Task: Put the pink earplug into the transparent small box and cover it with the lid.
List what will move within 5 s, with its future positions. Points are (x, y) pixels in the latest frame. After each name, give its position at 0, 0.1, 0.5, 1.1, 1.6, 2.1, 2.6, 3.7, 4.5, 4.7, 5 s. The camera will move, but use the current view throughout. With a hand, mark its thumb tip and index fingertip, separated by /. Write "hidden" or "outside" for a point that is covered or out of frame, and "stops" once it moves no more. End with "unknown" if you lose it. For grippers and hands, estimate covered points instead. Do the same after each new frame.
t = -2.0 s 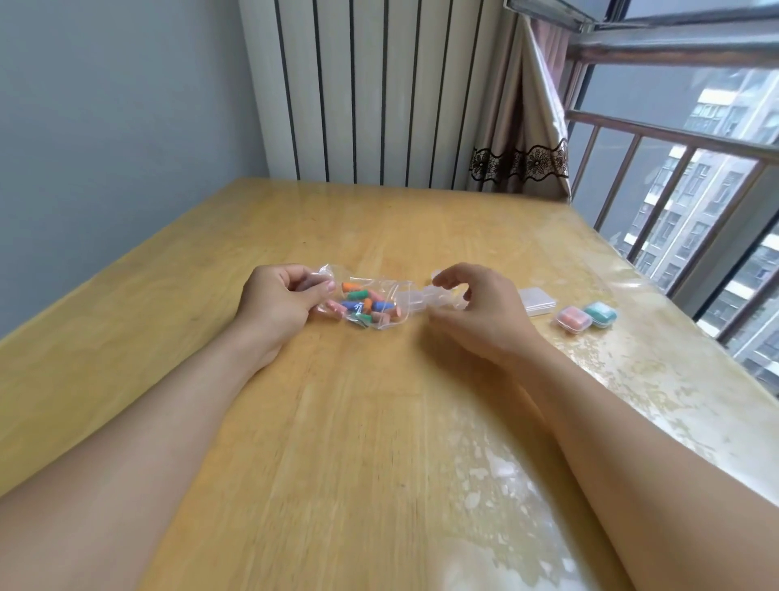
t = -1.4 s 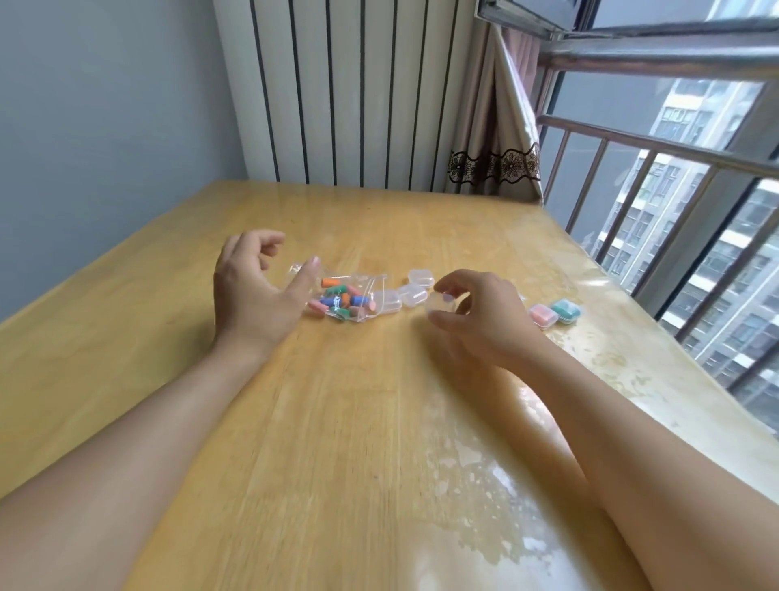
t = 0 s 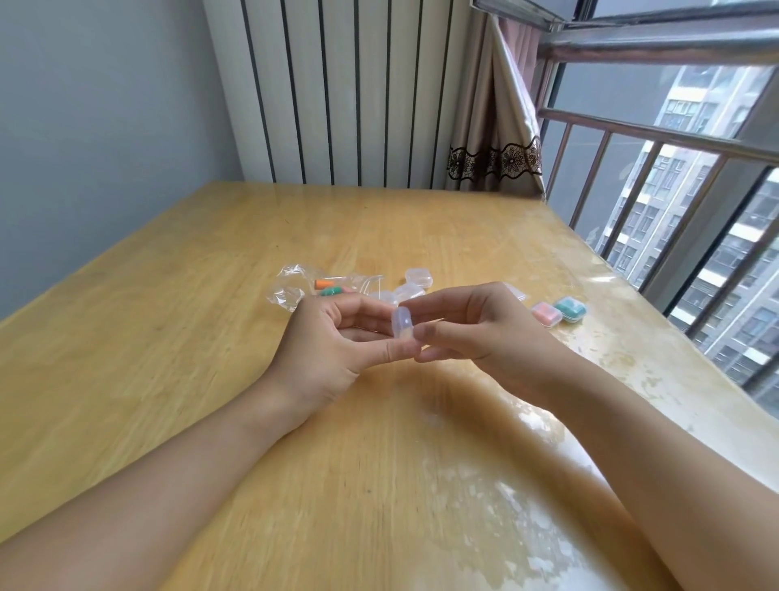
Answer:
clear plastic bag of earplugs: (319, 286) (319, 286) (319, 286) (319, 286) (319, 286) (319, 286) (342, 299) (334, 294) stops
small transparent box: (402, 322) (403, 323) (412, 311) (403, 324) (399, 325) (432, 363) stops
pink earplugs: hidden hidden hidden hidden hidden hidden hidden (417, 314) (408, 317) (405, 323) (408, 329)
left hand: (419, 352)/(404, 320) (419, 353)/(404, 317) (409, 347)/(400, 295) (411, 337)/(410, 306) (399, 338)/(399, 302) (440, 385)/(420, 354) (325, 299)/(336, 285) (410, 331)/(400, 286) (411, 333)/(410, 334) (413, 328)/(411, 336) (413, 341)/(416, 337)
right hand: (417, 336)/(400, 318) (409, 341)/(399, 312) (403, 342)/(411, 267) (409, 328)/(401, 312) (424, 319)/(406, 308) (426, 333)/(426, 329) (403, 308)/(388, 300) (423, 309)/(407, 317) (419, 319)/(417, 319) (411, 328)/(408, 325) (418, 328)/(417, 335)

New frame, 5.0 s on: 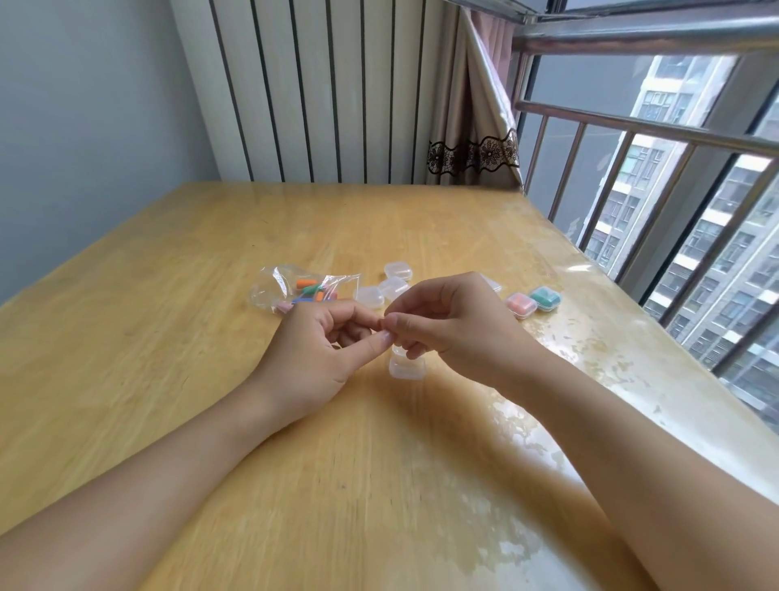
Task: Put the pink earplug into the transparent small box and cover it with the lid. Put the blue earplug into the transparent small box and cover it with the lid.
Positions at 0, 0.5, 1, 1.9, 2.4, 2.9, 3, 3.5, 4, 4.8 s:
clear plastic bag of earplugs: (304, 288) (304, 288) (304, 288) (304, 288) (304, 288) (304, 288) (304, 288) (304, 288) (304, 288) (331, 310)
small transparent box: (408, 363) (410, 363) (410, 356) (409, 360) (408, 364) (407, 370) (409, 371) (460, 326) (515, 312) (515, 312)
pink earplugs: (382, 324) (405, 355) (408, 366) (407, 367) (515, 312) stops
left hand: (388, 336)/(390, 332) (405, 375)/(400, 344) (413, 381)/(399, 358) (410, 381)/(401, 358) (408, 387)/(402, 347) (402, 384)/(403, 364) (401, 383)/(404, 364) (399, 365)/(401, 343) (346, 287)/(336, 279) (307, 313)/(318, 298)
right hand: (392, 323)/(392, 329) (409, 350)/(415, 364) (409, 334)/(424, 338) (409, 370)/(435, 351) (409, 344)/(413, 343) (409, 382)/(410, 369) (407, 393)/(411, 374) (442, 323)/(439, 306) (522, 259)/(508, 256) (367, 317)/(348, 317)

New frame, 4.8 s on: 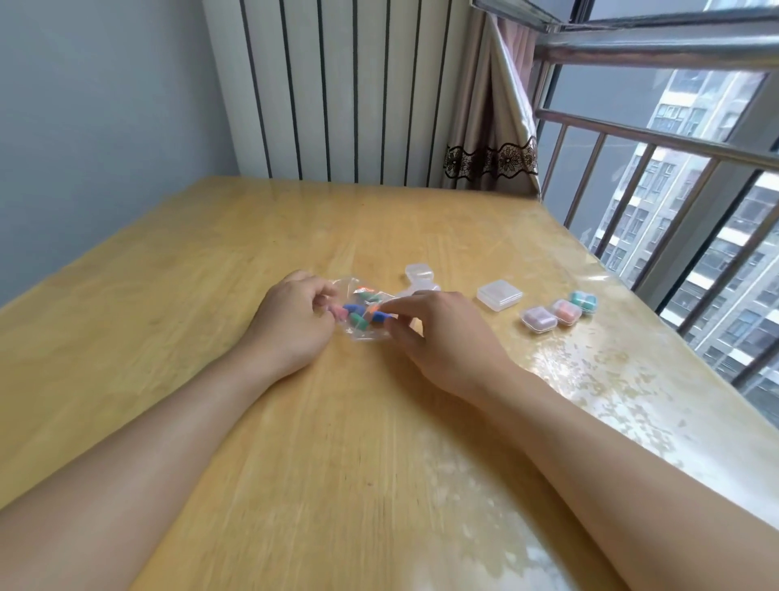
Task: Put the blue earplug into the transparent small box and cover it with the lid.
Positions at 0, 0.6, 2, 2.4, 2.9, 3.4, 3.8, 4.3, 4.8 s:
clear plastic bag of earplugs: (358, 308) (355, 301) (346, 274) stops
small transparent box: (399, 307) (402, 312) (371, 300) (396, 304) (391, 298) (400, 309) (406, 327) (411, 324) (424, 350)
left hand: (328, 311)/(339, 296) (327, 303)/(315, 307) (383, 305)/(383, 311) (403, 319)/(398, 298) (395, 316)/(393, 283) (398, 323)/(411, 301) (402, 339)/(408, 316) (370, 318)/(385, 326) (412, 353)/(367, 376)
right hand: (391, 316)/(370, 316) (400, 323)/(410, 304) (374, 300)/(382, 292) (397, 283)/(397, 307) (380, 306)/(369, 307) (392, 312)/(380, 316) (402, 328)/(377, 326) (423, 324)/(396, 303) (418, 339)/(416, 339)

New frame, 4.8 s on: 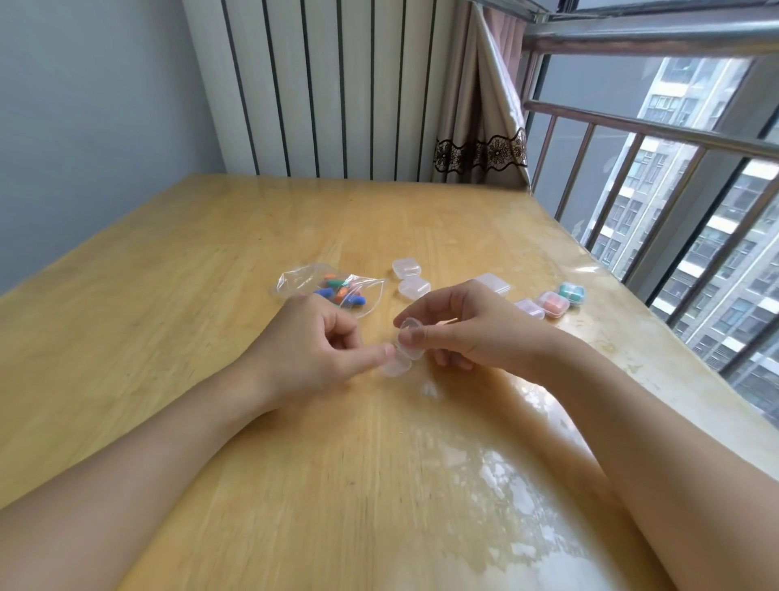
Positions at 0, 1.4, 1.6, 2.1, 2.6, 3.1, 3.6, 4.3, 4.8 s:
clear plastic bag of earplugs: (331, 288) (355, 306) (355, 306) (360, 306) (356, 304) (352, 293) stops
small transparent box: (403, 346) (388, 355) (388, 355) (388, 355) (388, 355) (401, 357) (422, 371) (415, 363) (415, 358)
blue earplugs: (351, 300) (381, 320) (381, 320) (383, 320) (397, 287) (407, 340) (414, 355) (406, 352) (411, 361)
left hand: (396, 349)/(351, 373) (339, 309)/(348, 303) (340, 310)/(347, 298) (340, 313)/(346, 303) (320, 302)/(332, 297) (390, 371)/(389, 359) (416, 388)/(408, 383) (406, 378)/(393, 377) (405, 373)/(399, 371)
right hand: (403, 335)/(401, 335) (377, 325)/(375, 324) (371, 318)/(368, 335) (376, 325)/(370, 322) (398, 294)/(396, 289) (406, 345)/(395, 338) (415, 360)/(396, 356) (407, 366)/(398, 341) (411, 345)/(418, 350)

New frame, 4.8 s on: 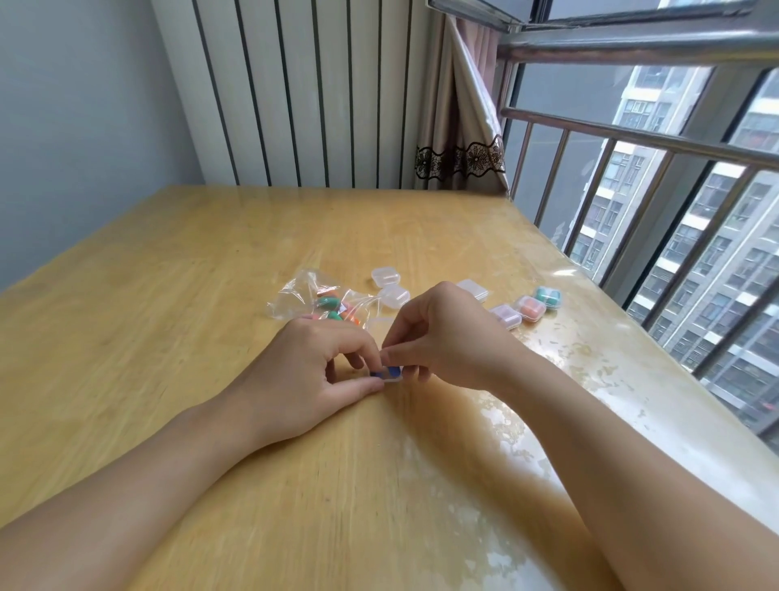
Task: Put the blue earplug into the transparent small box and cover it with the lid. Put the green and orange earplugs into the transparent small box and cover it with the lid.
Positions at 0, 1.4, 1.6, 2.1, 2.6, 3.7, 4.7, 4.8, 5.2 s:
clear plastic bag of earplugs: (323, 302) (323, 302) (323, 302) (323, 302) (324, 308) (295, 287) stops
small transparent box: (388, 369) (382, 367) (387, 364) (494, 333) (500, 336) stops
small transparent box: (393, 296) (393, 296) (393, 296) (393, 296) (393, 296) (356, 301) (348, 297) (350, 300) (351, 314)
blue earplugs: (388, 372) (383, 368) (387, 363) (494, 332) (500, 336) stops
left hand: (383, 383)/(376, 382) (379, 384)/(373, 375) (380, 381)/(375, 378) (349, 325)/(322, 300) (292, 313)/(302, 310) (372, 323)/(353, 279) (348, 315)/(350, 277) (351, 321)/(354, 280) (360, 334)/(363, 299)
right hand: (389, 355)/(396, 360) (389, 359)/(377, 349) (385, 375)/(380, 355) (487, 349)/(508, 336) (399, 302)/(385, 280) (369, 278)/(340, 297) (355, 317)/(362, 302) (356, 314)/(366, 307) (358, 318)/(374, 322)

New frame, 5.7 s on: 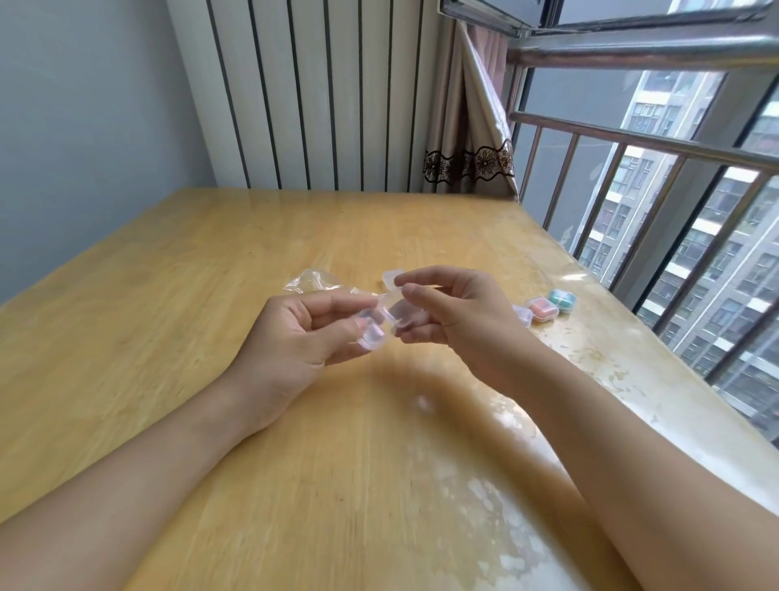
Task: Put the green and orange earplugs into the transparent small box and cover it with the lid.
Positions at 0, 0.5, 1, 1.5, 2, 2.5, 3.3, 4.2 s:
clear plastic bag of earplugs: (316, 284) (316, 284) (337, 307) (337, 309) (343, 314) (342, 320) (348, 324) (349, 324)
small transparent box: (386, 320) (407, 365) (381, 376) stops
left hand: (365, 327)/(375, 308) (401, 369)/(383, 350) (307, 305)/(313, 305) (329, 318)/(323, 307) (330, 319)/(333, 321) (321, 317)/(342, 308) (329, 313)/(338, 319) (340, 312)/(350, 316)
right hand: (407, 296)/(396, 293) (407, 331)/(408, 332) (382, 330)/(363, 320) (365, 325)/(366, 323) (374, 324)/(366, 321) (362, 322)/(355, 323) (357, 331)/(363, 332) (353, 334)/(355, 318)

